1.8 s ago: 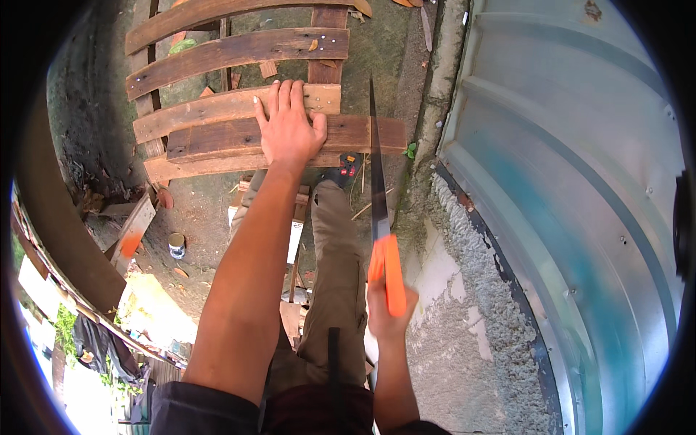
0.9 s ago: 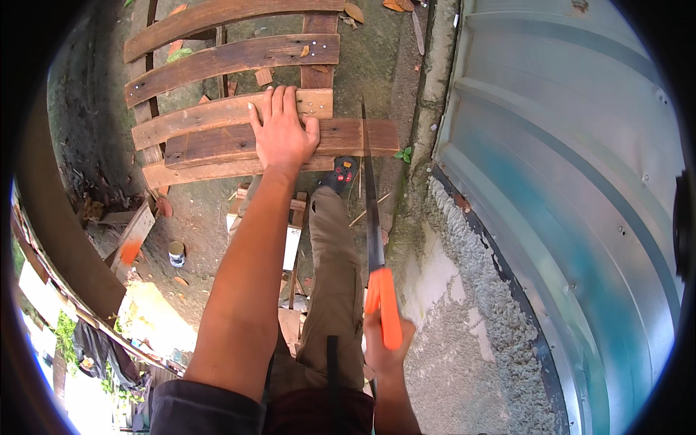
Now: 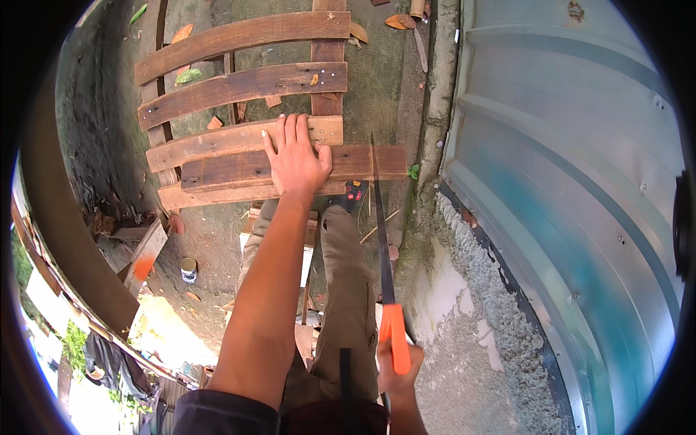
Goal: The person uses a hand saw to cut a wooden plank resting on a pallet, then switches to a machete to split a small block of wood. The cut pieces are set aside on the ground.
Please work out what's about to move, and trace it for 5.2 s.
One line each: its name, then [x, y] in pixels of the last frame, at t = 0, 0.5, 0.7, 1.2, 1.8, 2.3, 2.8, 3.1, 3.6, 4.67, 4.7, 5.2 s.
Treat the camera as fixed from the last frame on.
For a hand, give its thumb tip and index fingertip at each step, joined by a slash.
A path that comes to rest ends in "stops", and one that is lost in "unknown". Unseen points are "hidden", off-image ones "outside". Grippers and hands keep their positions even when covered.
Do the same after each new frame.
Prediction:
hand saw with orange handle: [386, 266] [383, 240] [379, 155] [379, 173] [381, 260] [382, 265] [384, 253] [381, 234] [383, 241] [389, 220] [388, 204] [383, 188]
right hand: [380, 321]/[380, 333] [373, 305]/[375, 319] [365, 237]/[366, 253] [369, 263]/[371, 279] [368, 333]/[371, 342] [373, 326]/[376, 338] [373, 323]/[375, 334] [371, 293]/[375, 308] [374, 302]/[375, 314] [394, 300]/[395, 314] [393, 281]/[394, 296] [377, 261]/[381, 278]

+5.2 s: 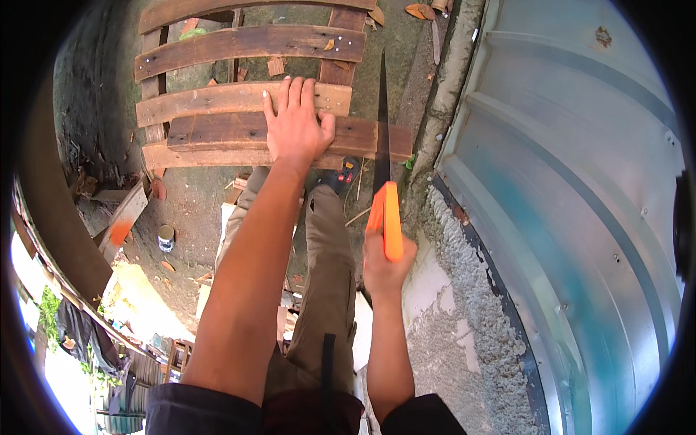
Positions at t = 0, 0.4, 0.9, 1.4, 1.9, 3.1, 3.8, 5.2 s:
hand saw with orange handle: [383, 169] [383, 208] [385, 171] [387, 169] [509, 237] [398, 238] [425, 219] [424, 147]
thick dark wooden beam: [290, 132] [291, 132] [290, 130] [290, 128] [290, 129] [286, 147] [288, 156] [288, 167]
right hand: [368, 245]/[371, 264] [371, 291]/[370, 305] [380, 238]/[379, 251] [377, 229]/[375, 240] [437, 328]/[434, 340] [376, 273]/[377, 279] [389, 246]/[390, 245] [376, 180]/[395, 170]

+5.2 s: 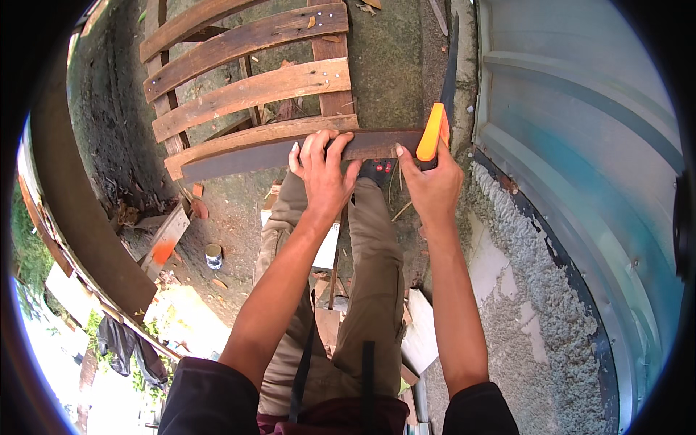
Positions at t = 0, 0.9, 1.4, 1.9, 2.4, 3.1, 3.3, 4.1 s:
hand saw with orange handle: [445, 103] [441, 108] [481, 130] [455, 147] [465, 148] [459, 145] [460, 155] [404, 180]
thick dark wooden beam: [307, 151] [308, 151] [303, 121] [308, 113] [301, 108] [301, 108] [301, 109] [306, 114]
left hand: [357, 163]/[348, 136] [356, 163]/[346, 137] [363, 137]/[347, 98] [356, 121]/[354, 93] [353, 101]/[351, 83] [355, 100]/[351, 83] [356, 102]/[351, 84] [353, 81]/[331, 55]
right hand: [401, 148]/[421, 135] [404, 149]/[423, 128] [452, 159]/[457, 150] [436, 181]/[438, 170] [437, 202]/[430, 196] [431, 204]/[426, 191] [431, 230]/[425, 209] [398, 262]/[395, 262]

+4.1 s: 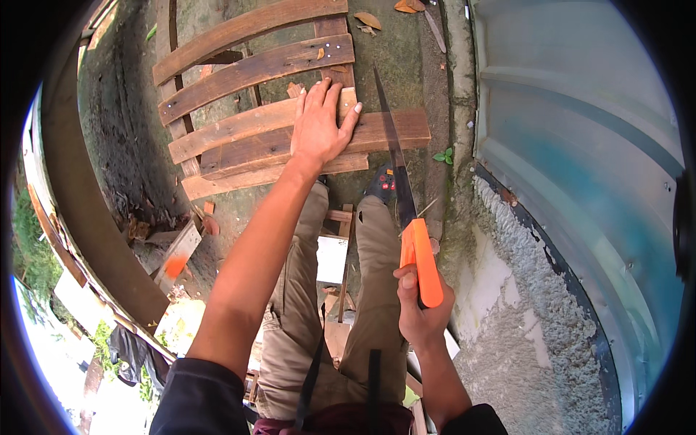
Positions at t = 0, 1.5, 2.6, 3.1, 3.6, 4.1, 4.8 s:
hand saw with orange handle: [406, 201] [406, 161] [408, 206] [411, 172] [451, 184] [412, 105] [393, 112]
thick dark wooden beam: [315, 139] [315, 142] [315, 143] [315, 143] [313, 139] [317, 140] [301, 164]
left hand: [358, 108]/[337, 82] [351, 121]/[342, 89] [347, 120]/[340, 88] [347, 121]/[337, 88] [370, 142]/[361, 102] [357, 159]/[347, 117] [354, 182]/[350, 136]
right hand: [402, 275]/[399, 276] [405, 234]/[403, 249] [402, 273]/[401, 278] [403, 252]/[404, 257] [434, 219]/[440, 220] [386, 163]/[400, 155] [444, 146]/[411, 137]

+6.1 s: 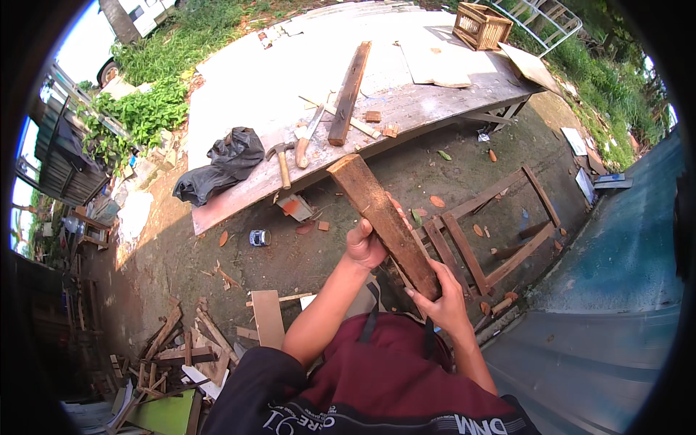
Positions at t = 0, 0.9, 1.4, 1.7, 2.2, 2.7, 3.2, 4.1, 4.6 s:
thick dark wooden beam: [389, 226] [296, 212] [230, 189] [222, 172] [225, 139] [240, 120] [239, 110] [237, 128] [242, 114]
claw hammer with wooden handle: [282, 162] [282, 162] [283, 160] [283, 157] [319, 116] [312, 118] stops
machete with wooden handle: [310, 130] [310, 130] [310, 130] [310, 130] [310, 130] [320, 138] [309, 127] [246, 77] [239, 76]
left hand: [362, 225]/[388, 199] [267, 201]/[279, 189] [210, 181]/[214, 181] [213, 163]/[212, 165] [212, 127]/[210, 130] [237, 111]/[227, 117] [228, 96]/[222, 94] [241, 132]/[229, 117] [239, 113]/[231, 104]
right hand: [412, 293]/[428, 260] [346, 234]/[351, 216] [291, 184]/[304, 175] [296, 177]/[305, 169] [325, 135]/[335, 132] [309, 162]/[322, 150] [310, 145]/[313, 146] [254, 130]/[257, 119] [255, 125]/[261, 108]

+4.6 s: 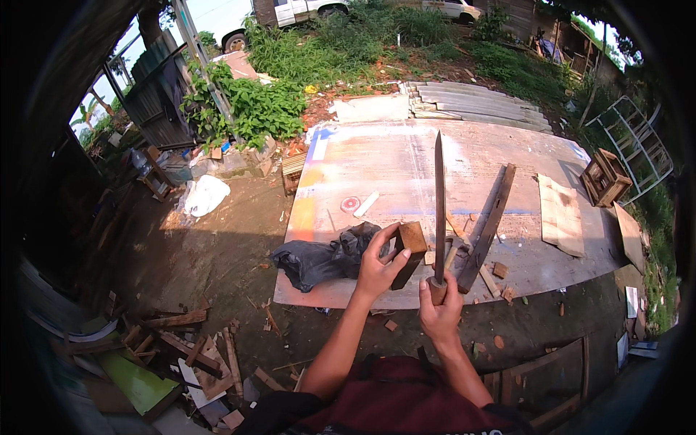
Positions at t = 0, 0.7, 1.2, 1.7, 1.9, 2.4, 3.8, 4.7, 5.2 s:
machete with wooden handle: [440, 223] [419, 231] [420, 244] [425, 232] [424, 234] [429, 233] [433, 241] [427, 242] [436, 230]
left hand: [408, 252]/[398, 225] [400, 247]/[394, 223] [390, 244]/[379, 223] [406, 254]/[401, 229] [405, 252]/[402, 230] [408, 251]/[403, 229] [414, 261]/[407, 235] [409, 259]/[403, 236] [412, 248]/[405, 228]
right hand: [424, 284]/[438, 266] [408, 286]/[413, 282] [413, 298]/[416, 293] [413, 295]/[417, 287] [411, 297]/[415, 291] [417, 294]/[421, 288] [419, 304]/[425, 300] [414, 311]/[416, 303] [417, 291]/[419, 286]

